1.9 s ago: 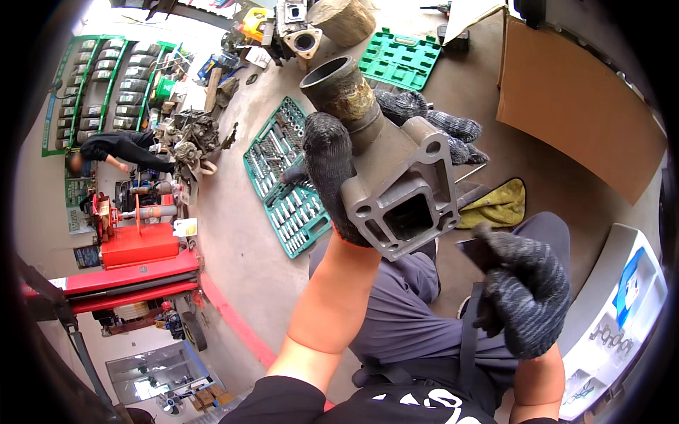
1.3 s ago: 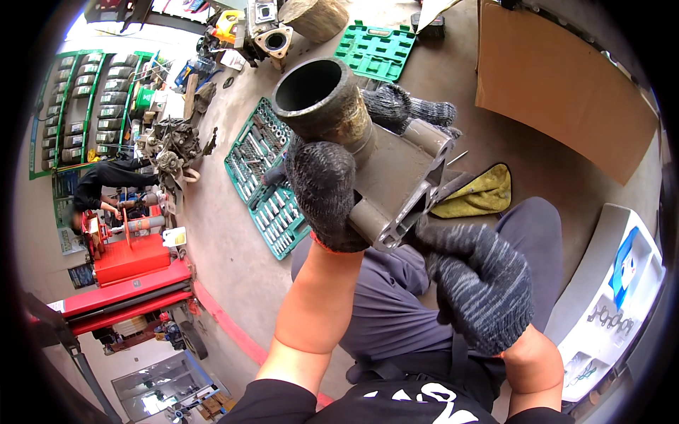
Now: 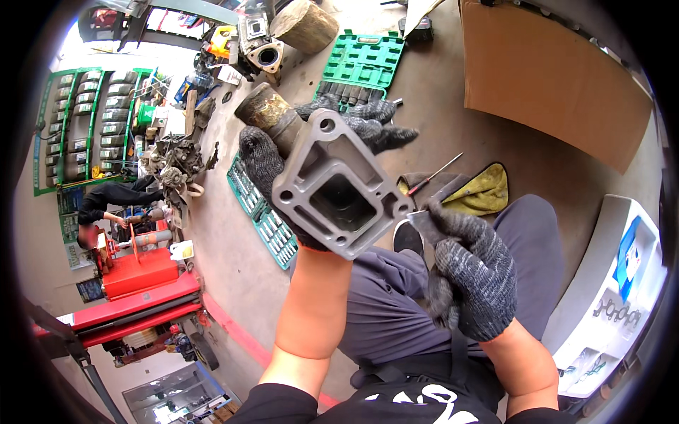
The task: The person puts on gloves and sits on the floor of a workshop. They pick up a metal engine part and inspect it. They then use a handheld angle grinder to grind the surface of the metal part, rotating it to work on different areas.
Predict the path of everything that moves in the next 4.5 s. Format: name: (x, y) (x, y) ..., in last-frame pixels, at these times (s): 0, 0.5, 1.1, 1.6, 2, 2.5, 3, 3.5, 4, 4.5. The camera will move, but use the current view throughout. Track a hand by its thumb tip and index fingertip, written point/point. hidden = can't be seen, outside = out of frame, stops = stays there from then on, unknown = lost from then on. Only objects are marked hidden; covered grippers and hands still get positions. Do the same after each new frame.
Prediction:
cast metal engine housing with pipe neck: (331, 178) (320, 172) (312, 177) (357, 165) (363, 167) (391, 178) (369, 168) (371, 165) (399, 226) (385, 208)
thin flat scraper blade: (422, 225) (393, 228) (439, 199) (483, 173) (453, 223) (436, 228) (439, 186) (517, 158) (504, 180) (483, 176)
left hand: (259, 151)/(336, 100) (270, 156)/(328, 106) (263, 142)/(310, 107) (289, 125)/(361, 92) (295, 120)/(363, 106) (325, 123)/(380, 116) (303, 133)/(388, 100) (321, 113)/(386, 102) (354, 157)/(420, 161) (348, 160)/(393, 155)
right hand: (445, 241)/(429, 212) (396, 253)/(394, 230) (442, 233)/(425, 221) (462, 234)/(462, 223) (476, 240)/(464, 210) (467, 235)/(456, 230) (450, 208)/(443, 197) (520, 184)/(501, 206) (509, 196)/(493, 214) (489, 190)/(473, 206)

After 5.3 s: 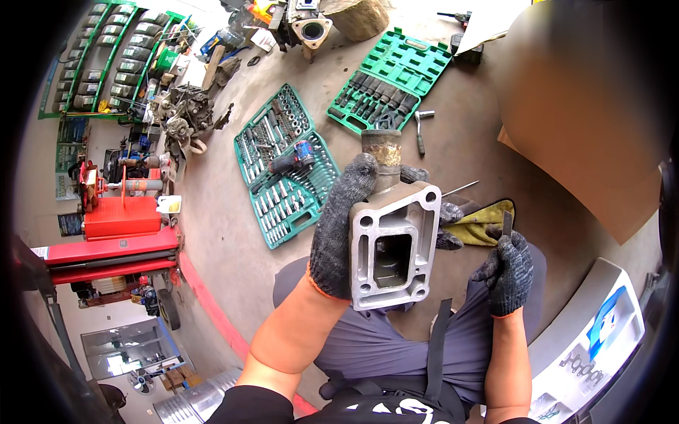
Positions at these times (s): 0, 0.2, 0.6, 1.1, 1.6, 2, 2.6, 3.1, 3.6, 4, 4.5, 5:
cast metal engine housing with pipe neck: (393, 233) (394, 239) (434, 282) (389, 215) (403, 200) (425, 202) (424, 196) (420, 186) (419, 192) (423, 200) (401, 207) (407, 194)
thin flat scraper blade: (507, 225) (498, 224) (496, 222) (477, 261) (465, 257) (448, 252) (447, 246) (409, 236) (410, 253) (383, 258) (524, 211) (528, 198)
left hand: (359, 171)/(418, 177) (369, 181)/(427, 186) (407, 245)/(424, 217) (358, 162)/(405, 167) (385, 158)/(439, 156) (438, 190)/(459, 178) (422, 160)/(449, 159) (422, 163)/(443, 154) (446, 203)/(449, 166) (452, 220)/(459, 183) (377, 159)/(436, 154) (370, 126)/(451, 131)
right hand: (505, 236)/(490, 232) (500, 236)/(488, 236) (494, 238)/(486, 238) (484, 280)/(475, 260) (481, 281)/(480, 250) (487, 272)/(467, 247) (485, 274)/(468, 247) (463, 260)/(430, 229) (458, 268)/(418, 237) (437, 284)/(404, 245) (529, 231)/(523, 209) (527, 217)/(504, 233)

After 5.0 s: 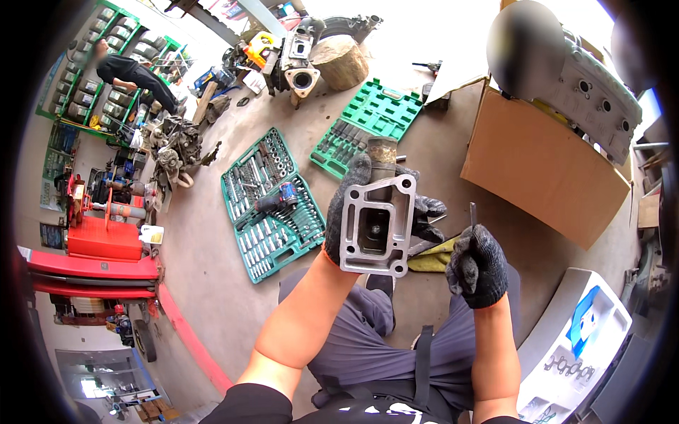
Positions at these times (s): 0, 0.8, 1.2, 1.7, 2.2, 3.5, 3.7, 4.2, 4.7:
cast metal engine housing with pipe neck: (378, 218) (362, 242) (386, 227) (397, 267) (417, 253) (389, 234) (394, 235) (388, 241) (379, 246)
thin flat scraper blade: (473, 215) (471, 232) (460, 234) (467, 228) (473, 223) (452, 253) stops
left hand: (351, 170)/(408, 171) (341, 181)/(406, 203) (361, 167)/(405, 185) (385, 213)/(416, 226) (423, 226)/(424, 217) (393, 235)/(372, 219) (403, 238)/(381, 223) (370, 203)/(376, 199) (334, 176)/(373, 191)
right hand: (476, 231)/(458, 245) (484, 248)/(468, 231) (470, 249)/(457, 240) (439, 255)/(424, 250) (478, 240)/(475, 216) (374, 293)/(380, 232) (384, 286)/(380, 252) (370, 280)/(407, 219) (386, 295)/(407, 242)

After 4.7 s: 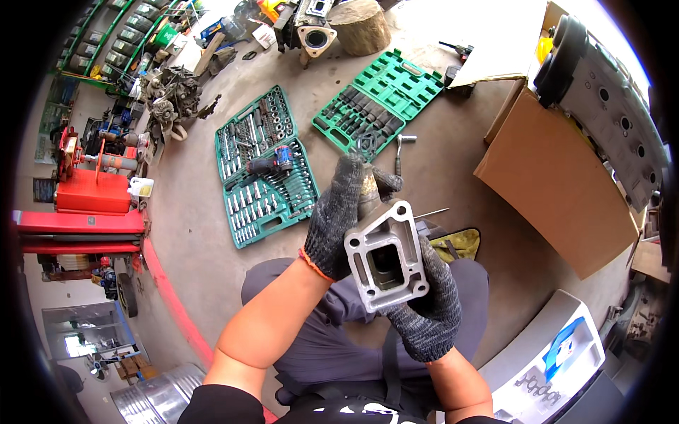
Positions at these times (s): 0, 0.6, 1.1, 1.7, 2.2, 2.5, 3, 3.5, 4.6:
cast metal engine housing with pipe neck: (384, 249) (372, 250) (393, 270) (378, 229) (478, 238) (484, 288) (326, 401) (211, 374) (294, 279)
yellow and grey cloth: (454, 245) (454, 245) (454, 245) (454, 245) (454, 245) (454, 245) (454, 245) (454, 245) (414, 237)
left hand: (343, 156)/(388, 180) (336, 182)/(384, 200) (378, 199)/(401, 212) (353, 156)/(393, 183) (470, 192)/(479, 192) (461, 224)/(491, 259) (311, 390)/(340, 372) (191, 379)/(212, 361) (286, 266)/(313, 268)
right hand: (381, 304)/(416, 249) (409, 293)/(429, 241) (469, 159)/(470, 144) (438, 220)/(432, 207) (499, 253)/(498, 243) (520, 307)/(514, 296) outside/(342, 404) (219, 394)/(228, 383) (409, 246)/(411, 239)

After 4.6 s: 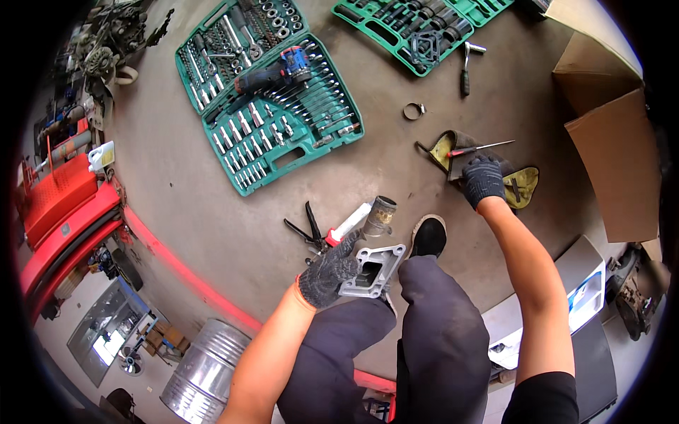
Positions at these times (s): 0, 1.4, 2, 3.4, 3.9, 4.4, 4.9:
cast metal engine housing with pipe neck: (372, 260) (148, 300) (141, 312) hidden hidden (45, 136) (49, 152)
yellow and grey cloth: (483, 172) (274, 179) hidden hidden hidden hidden hidden
left hand: (367, 251)/(385, 230) (138, 284)/(151, 289) (137, 305)/(148, 309) unknown
right hand: (473, 178)/(473, 168) (245, 225)/(255, 223) (125, 144)/(136, 145) unknown

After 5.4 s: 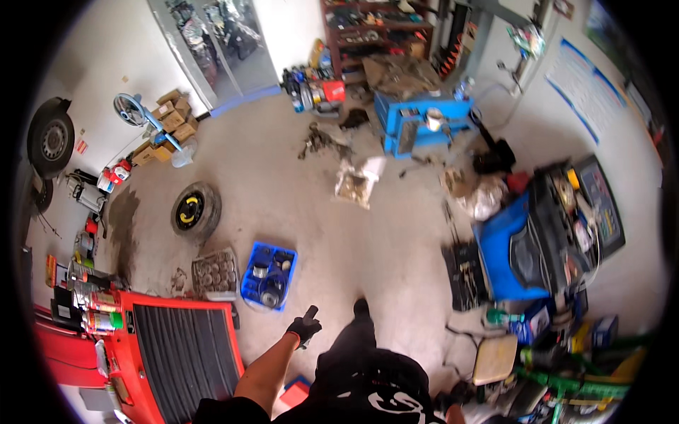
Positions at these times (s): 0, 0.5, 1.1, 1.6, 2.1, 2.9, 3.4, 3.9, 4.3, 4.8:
cast metal engine housing with pipe neck: (308, 323) (321, 203) (338, 125) (326, 110) (323, 140) (401, 225) (428, 332) (420, 413) outside outside
left hand: (318, 330)/(311, 319) (322, 195)/(328, 205) (335, 125)/(340, 124) (309, 107)/(322, 105) (306, 143)/(334, 139) (389, 229)/(391, 224) (414, 337)/(423, 329) (412, 422)/(413, 413) outside outside
right hand: (444, 382)/(440, 384) (437, 277)/(433, 282) (348, 118)/(352, 124) (343, 109)/(339, 119) (342, 146)/(335, 155) (320, 337)/(315, 332) (271, 365)/(268, 360) outside outside outside

